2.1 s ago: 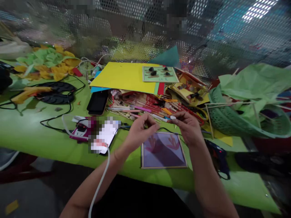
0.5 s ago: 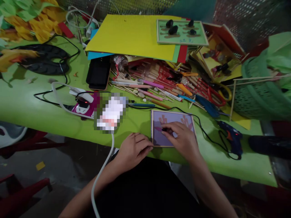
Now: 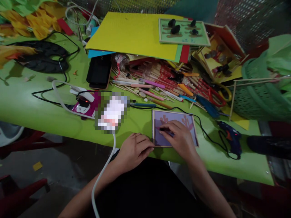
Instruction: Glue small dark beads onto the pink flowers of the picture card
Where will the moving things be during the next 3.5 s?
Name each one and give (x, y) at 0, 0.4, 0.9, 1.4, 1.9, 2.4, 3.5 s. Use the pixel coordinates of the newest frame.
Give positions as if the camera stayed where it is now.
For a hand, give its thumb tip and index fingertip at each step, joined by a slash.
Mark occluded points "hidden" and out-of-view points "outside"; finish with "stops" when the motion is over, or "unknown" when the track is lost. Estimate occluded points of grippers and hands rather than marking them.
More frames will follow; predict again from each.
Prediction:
larger dark bead: (162, 129) (162, 129) (171, 130) stops
right hand: (161, 130)/(160, 128) (162, 131)/(161, 128) (171, 131)/(170, 129) (170, 132)/(167, 129) (168, 131)/(169, 132) (171, 131)/(168, 129) (170, 131)/(167, 129)

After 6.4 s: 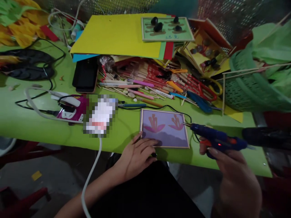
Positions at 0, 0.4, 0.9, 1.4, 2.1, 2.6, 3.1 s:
blue hot glue gun: (219, 139) (187, 136) (182, 137) stops
right hand: (210, 150)/(204, 149) (184, 143)/(183, 142) (180, 144)/(181, 144) stops

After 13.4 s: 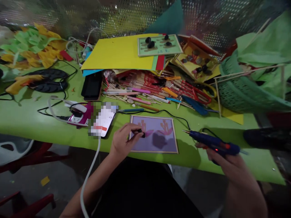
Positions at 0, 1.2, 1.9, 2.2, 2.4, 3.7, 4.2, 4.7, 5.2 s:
blue hot glue gun: hidden (195, 143) (193, 143) (193, 143) (194, 143) (227, 135) (230, 138) (219, 129) (217, 128)
smaller dark bead: hidden hidden hidden hidden hidden (166, 140) (172, 134) (178, 138) (179, 141)
left hand: (142, 132)/(142, 130) (158, 162)/(158, 158) (158, 162)/(158, 158) (158, 162)/(158, 159) (158, 162)/(158, 159) (165, 141)/(168, 140) (170, 136)/(174, 134) (179, 140)/(177, 136) (184, 144)/(173, 139)

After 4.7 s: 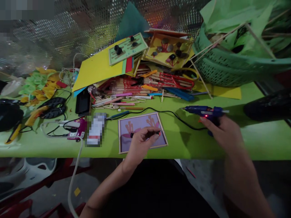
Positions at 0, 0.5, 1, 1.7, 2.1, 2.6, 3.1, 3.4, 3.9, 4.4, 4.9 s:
smaller dark bead: (159, 133) (157, 136) (154, 137) (156, 132) (155, 129) (153, 128) stops
left hand: (159, 135)/(159, 131) (160, 138)/(154, 134) (156, 139)/(156, 136) (149, 145)/(151, 140) (152, 153)/(154, 153) (152, 154)/(154, 153) (152, 153)/(154, 153) (152, 154)/(153, 153) (152, 153)/(153, 152) (152, 154)/(153, 153) (153, 157)/(154, 154)
right hand: (200, 118)/(208, 123) (201, 125)/(208, 119) (160, 138)/(155, 136) (160, 134)/(159, 132) (158, 130)/(159, 130) (157, 129)/(158, 130) (156, 130)/(158, 129) (158, 130)/(158, 128) (157, 129)/(155, 128) (158, 130)/(156, 129) (158, 129)/(156, 127)

